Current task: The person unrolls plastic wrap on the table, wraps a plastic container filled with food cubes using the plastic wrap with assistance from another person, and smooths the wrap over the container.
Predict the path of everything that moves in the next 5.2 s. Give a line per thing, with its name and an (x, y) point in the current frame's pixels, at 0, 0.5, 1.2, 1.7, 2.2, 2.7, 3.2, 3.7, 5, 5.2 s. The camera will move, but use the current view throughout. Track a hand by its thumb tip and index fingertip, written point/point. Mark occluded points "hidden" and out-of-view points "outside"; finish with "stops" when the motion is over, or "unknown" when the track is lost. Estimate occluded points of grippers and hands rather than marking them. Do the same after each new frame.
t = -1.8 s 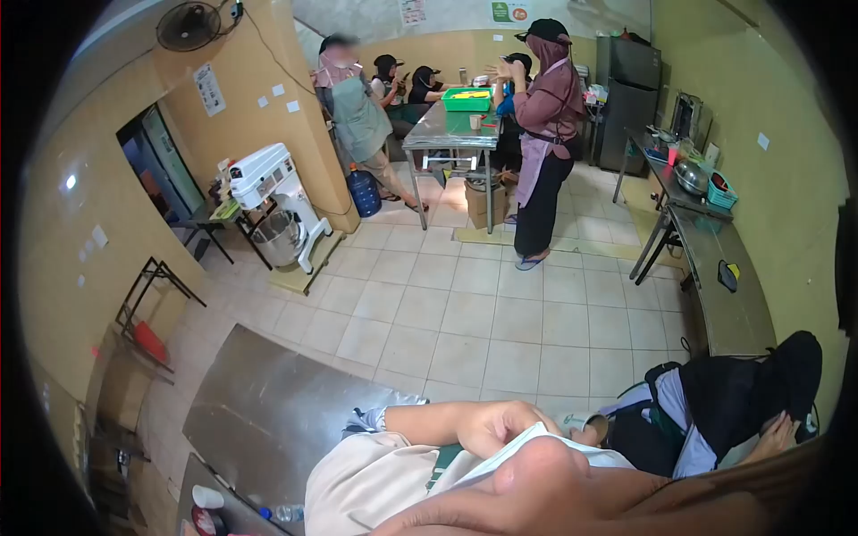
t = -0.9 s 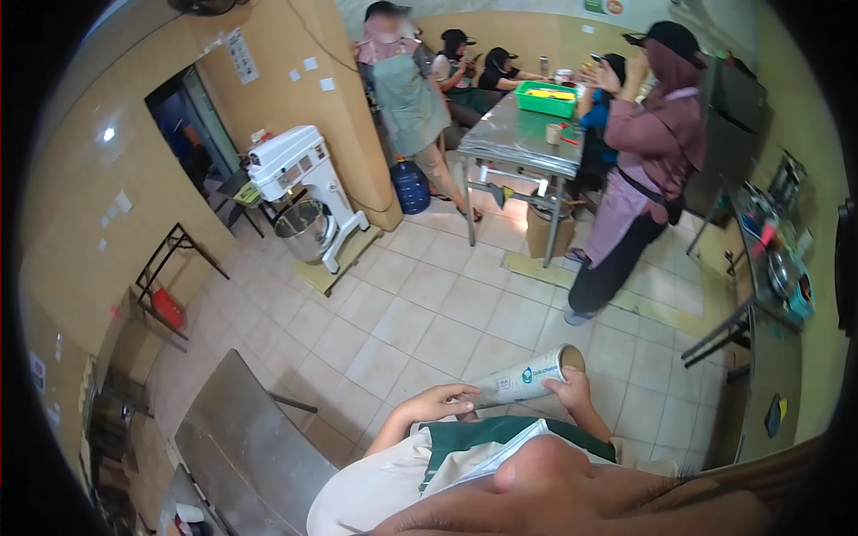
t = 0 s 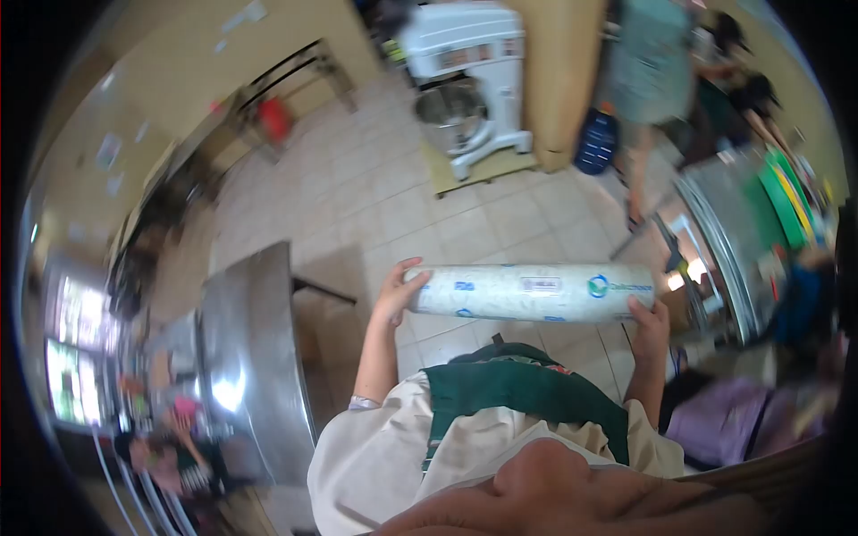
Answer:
roll of plastic wrap: (531, 292) (352, 304) (294, 316) (276, 278) (278, 316) (272, 323) (268, 326) (272, 335) (268, 324) (268, 326)
left hand: (427, 272)/(419, 260) (296, 352)/(295, 352) (275, 382)/(281, 385) (259, 340)/(260, 350) (264, 379)/(265, 387) (150, 289)/(148, 283) (156, 289)/(164, 289) (104, 310)/(126, 264) (95, 269)/(113, 239) (100, 275)/(124, 234)
right hand: (632, 300)/(630, 286) (397, 223)/(395, 229) (293, 248)/(296, 256) (276, 222)/(276, 228) (275, 269)/(273, 274) (257, 272)/(256, 273) (255, 288)/(260, 287) stops

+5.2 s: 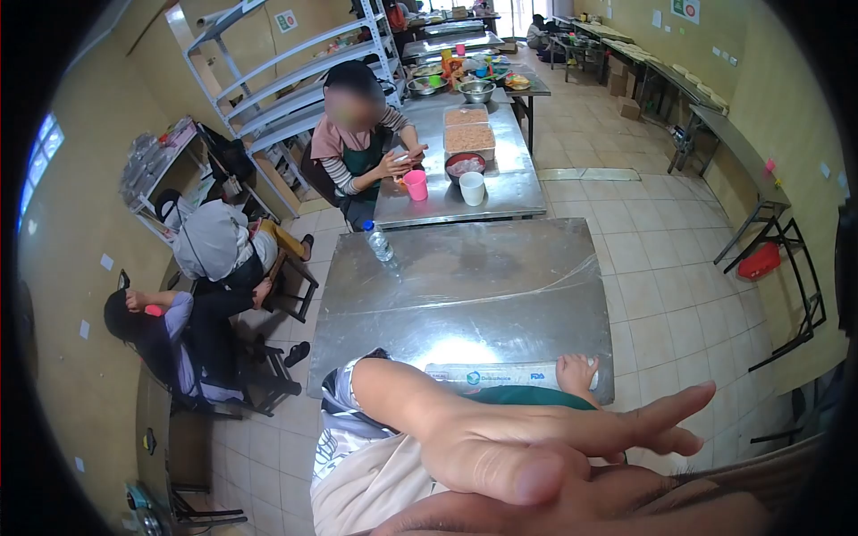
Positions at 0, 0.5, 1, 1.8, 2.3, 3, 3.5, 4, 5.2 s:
left hand: (531, 477)/(690, 418) (366, 473)/(631, 459) (461, 365)/(523, 292) (496, 382)/(489, 361) (452, 370)/(439, 361) (495, 369)/(488, 363) (459, 361)/(446, 363) (432, 364)/(433, 360) (443, 388)/(433, 379)
right hand: (563, 360)/(563, 363) (563, 360)/(563, 364) (561, 361)/(561, 364) (528, 378)/(529, 362) (574, 358)/(577, 359) (584, 356)/(585, 356) (590, 357)/(586, 357) (594, 357)/(587, 358) (584, 377)/(586, 371)

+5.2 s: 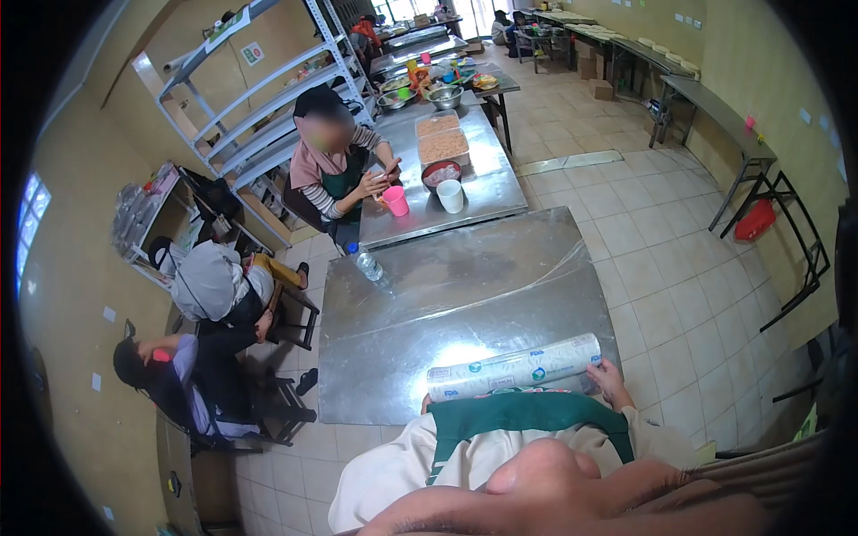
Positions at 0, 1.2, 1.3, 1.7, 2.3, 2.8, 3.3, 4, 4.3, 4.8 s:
roll of plastic wrap: (515, 368) (512, 362) (512, 359) (511, 357) (512, 358) (525, 358) (517, 355) (518, 357) (520, 354) (519, 346)
left hand: (448, 398)/(437, 390) (479, 378)/(484, 364) (480, 373)/(484, 358) (481, 367)/(482, 353) (481, 372)/(484, 357) (478, 338)/(470, 308) (430, 426)/(451, 396) (494, 371)/(498, 343) (490, 375)/(496, 351) (493, 359)/(495, 342)
right hand: (588, 368)/(589, 361) (538, 364)/(523, 357) (537, 356)/(525, 351) (514, 363)/(513, 356) (514, 367)/(513, 364) (513, 366)/(511, 359) (513, 366)/(509, 357) (516, 370)/(513, 362) (546, 370)/(546, 359) (569, 362)/(568, 353)

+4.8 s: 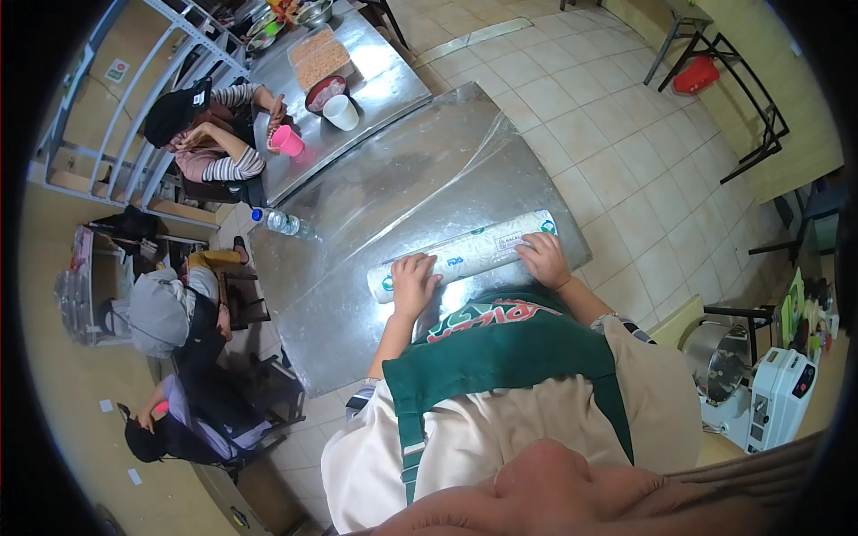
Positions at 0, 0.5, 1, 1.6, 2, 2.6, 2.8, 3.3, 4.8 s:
right hand: (525, 257)/(521, 248) (520, 248)/(514, 242) (515, 247)/(511, 240) (512, 248)/(508, 244) (505, 235)/(503, 231) (511, 235)/(511, 235) (511, 240)/(512, 241) (492, 256)/(495, 251) (501, 243)/(501, 243)

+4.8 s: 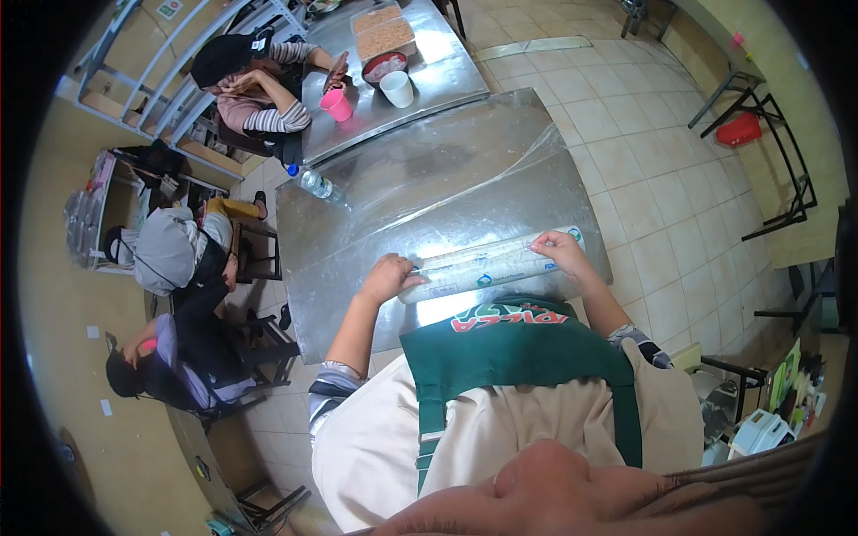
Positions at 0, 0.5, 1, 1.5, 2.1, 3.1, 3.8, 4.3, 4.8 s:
roll of plastic wrap: (489, 265) (487, 272) (487, 277) (494, 275) (502, 264) (464, 259) (472, 261) (473, 257) (475, 254)
clear container of food cubes: (385, 39) (385, 39) (385, 39) (385, 39) (385, 39) (385, 39) (426, 37) (434, 37) (449, 37)
left hand: (424, 279)/(408, 273) (368, 282)/(352, 284) (436, 296)/(429, 281) (439, 294)/(431, 293) (439, 269)/(431, 278) (439, 267)/(433, 265) stops
right hand: (533, 247)/(533, 248) (532, 250)/(533, 249) (534, 264)/(535, 261) (549, 240)/(548, 239) (480, 90)/(481, 91) (412, 40)/(412, 44) (461, 39)/(463, 43) (465, 31)/(468, 38) (485, 31)/(481, 37)

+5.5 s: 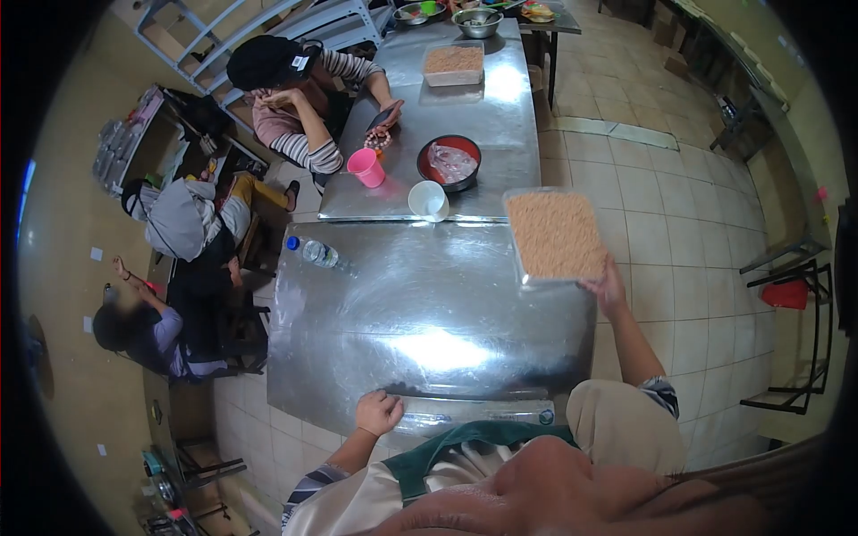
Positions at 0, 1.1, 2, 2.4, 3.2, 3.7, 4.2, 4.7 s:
roll of plastic wrap: (464, 414) (463, 419) (450, 412) (449, 414) (452, 423) (445, 432) (445, 454) (432, 496)
clear container of food cubes: (555, 237) (469, 339) stops
white plastic cup: (428, 201) (428, 201) (427, 201) (440, 182) (463, 178) stops
left hand: (400, 402)/(396, 402) (398, 403)/(395, 402) (398, 402)/(395, 403) (397, 403)/(394, 403) (398, 407)/(392, 408) (399, 444)/(394, 433) (390, 454)/(389, 446) (380, 478)/(382, 469)
right hand: (612, 254)/(600, 244) (508, 279)/(509, 278) (438, 228)/(430, 166) (437, 201)/(450, 148) (528, 375)/(528, 361) (500, 449)/(508, 432) (519, 445)/(521, 446) (534, 495)/(536, 496)

